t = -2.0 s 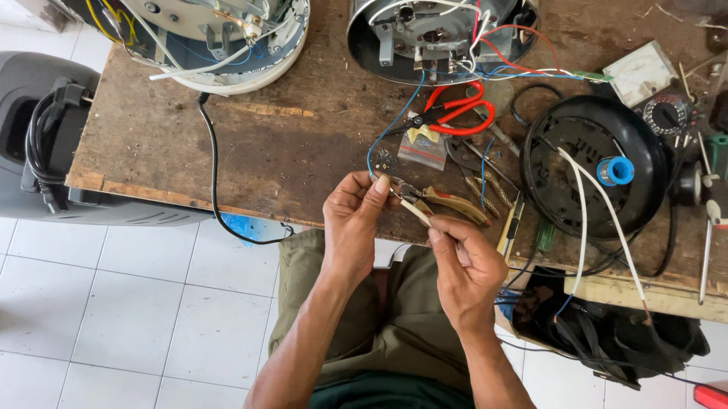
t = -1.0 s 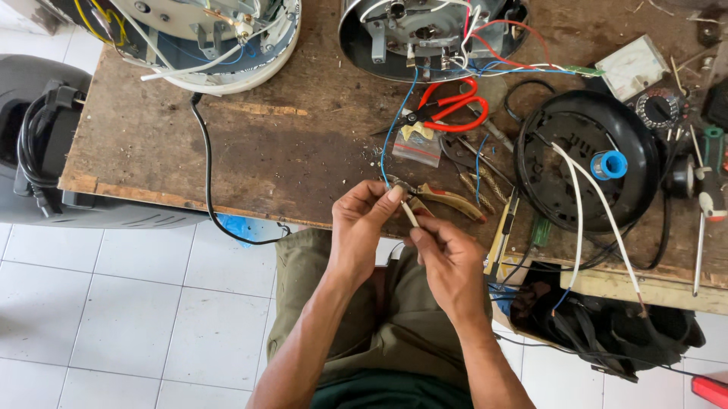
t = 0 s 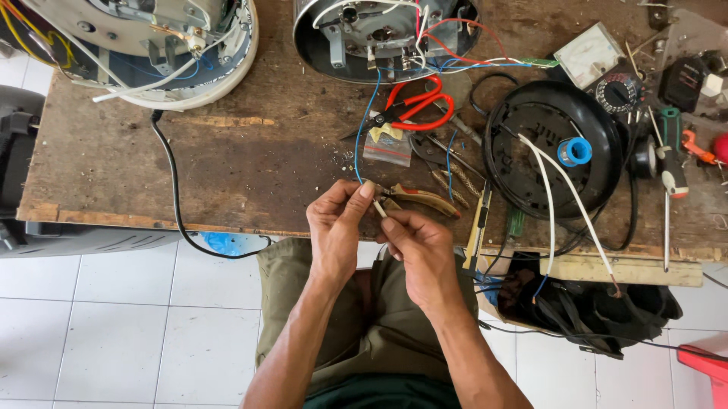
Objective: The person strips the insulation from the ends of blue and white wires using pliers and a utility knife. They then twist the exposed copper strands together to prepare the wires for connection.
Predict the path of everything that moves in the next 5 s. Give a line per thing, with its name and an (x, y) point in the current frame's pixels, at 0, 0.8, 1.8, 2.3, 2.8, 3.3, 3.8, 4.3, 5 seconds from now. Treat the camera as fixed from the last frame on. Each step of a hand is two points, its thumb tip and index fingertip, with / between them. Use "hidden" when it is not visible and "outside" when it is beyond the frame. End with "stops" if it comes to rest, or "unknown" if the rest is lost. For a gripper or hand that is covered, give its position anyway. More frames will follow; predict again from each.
white insulating sleeve: (384, 216) (381, 204) (374, 198) (379, 197) (388, 195) (387, 195) (460, 80) outside (381, 199)
long blue wire with terminal: (363, 123) (358, 117) (359, 113) (363, 114) (364, 116) (363, 116) (411, 76) (411, 28) (359, 119)
left hand: (372, 184)/(377, 192) (367, 168)/(371, 173) (362, 165)/(366, 176) (369, 169)/(370, 173) (373, 168)/(377, 170) (374, 168)/(377, 172) (366, 170)/(367, 164) (361, 174)/(362, 169) (365, 170)/(374, 181)
right hand: (383, 220)/(379, 214) (378, 209)/(376, 199) (370, 205)/(366, 196) (378, 200)/(373, 191) (384, 199)/(380, 189) (385, 196)/(385, 187) (453, 79)/(453, 88) (464, 4)/(464, 2) (382, 208)/(378, 193)

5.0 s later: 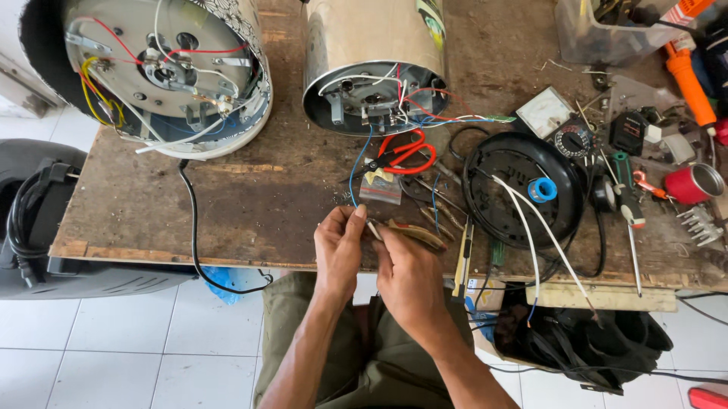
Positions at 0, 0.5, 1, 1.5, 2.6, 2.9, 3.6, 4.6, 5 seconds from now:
white insulating sleeve: (375, 232) (373, 238) (364, 241) (419, 231) (408, 194) stops
long blue wire with terminal: (355, 166) (347, 168) (342, 168) (333, 166) (347, 182) stops
short blue wire piece: (433, 202) (433, 202) (433, 202) (433, 202) (432, 188) (432, 185) (401, 220) (416, 249) (396, 263)
left hand: (361, 209)/(369, 218) (347, 204)/(355, 212) (339, 205)/(345, 216) (321, 195)/(329, 202) (345, 243)/(345, 238) (343, 240)/(344, 237) (337, 233)/(317, 216) (398, 271)/(400, 243) (390, 273)/(393, 272)
right hand: (377, 241)/(373, 227) (381, 260)/(380, 252) (375, 263)/(371, 262) (422, 248)/(424, 242) (434, 192)/(439, 189) (436, 187)/(434, 173) (418, 210)/(416, 206) (433, 257)/(428, 248) (412, 259)/(409, 253)

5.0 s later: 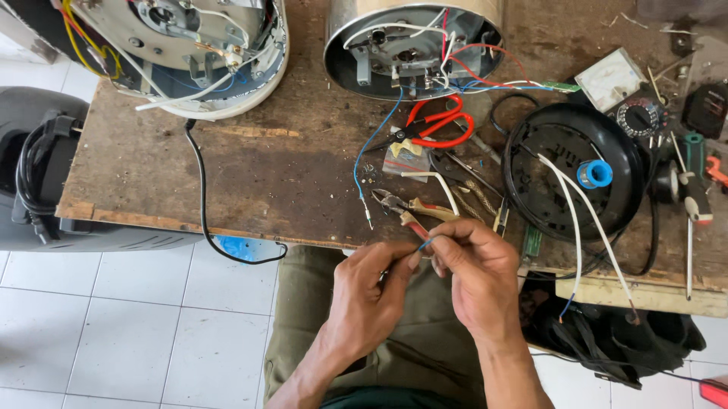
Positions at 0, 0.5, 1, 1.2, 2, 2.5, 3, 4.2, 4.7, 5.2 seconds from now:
short blue wire piece: (421, 247) (386, 236) (367, 258) (357, 263) (333, 253) (338, 217) (343, 218) (336, 228) (338, 220) (352, 214)
red-handled scissors: (427, 127) (427, 127) (427, 127) (427, 127) (427, 127) (421, 126) (480, 193) (462, 185) (455, 156) (455, 156)
yellow utility knife: (502, 220) (502, 220) (502, 220) (502, 220) (502, 220) (502, 220) (502, 220) (502, 220) (497, 240) (500, 257)
left hand: (414, 257)/(416, 256) (363, 243)/(364, 244) (346, 230)/(342, 216) (341, 229)/(339, 222) (338, 228)/(339, 226) (336, 220)/(339, 215) (347, 221)/(346, 218) (330, 236)/(336, 225) (331, 230)/(336, 228) (348, 223)/(350, 225)
right hand: (438, 242)/(435, 235) (441, 237)/(439, 238) (393, 287)/(393, 297) (379, 294)/(381, 306) (444, 228)/(445, 215) (439, 135)/(411, 101) (472, 213)/(476, 171) (460, 199)/(474, 165) (489, 239)/(502, 225) (510, 260)/(493, 241)

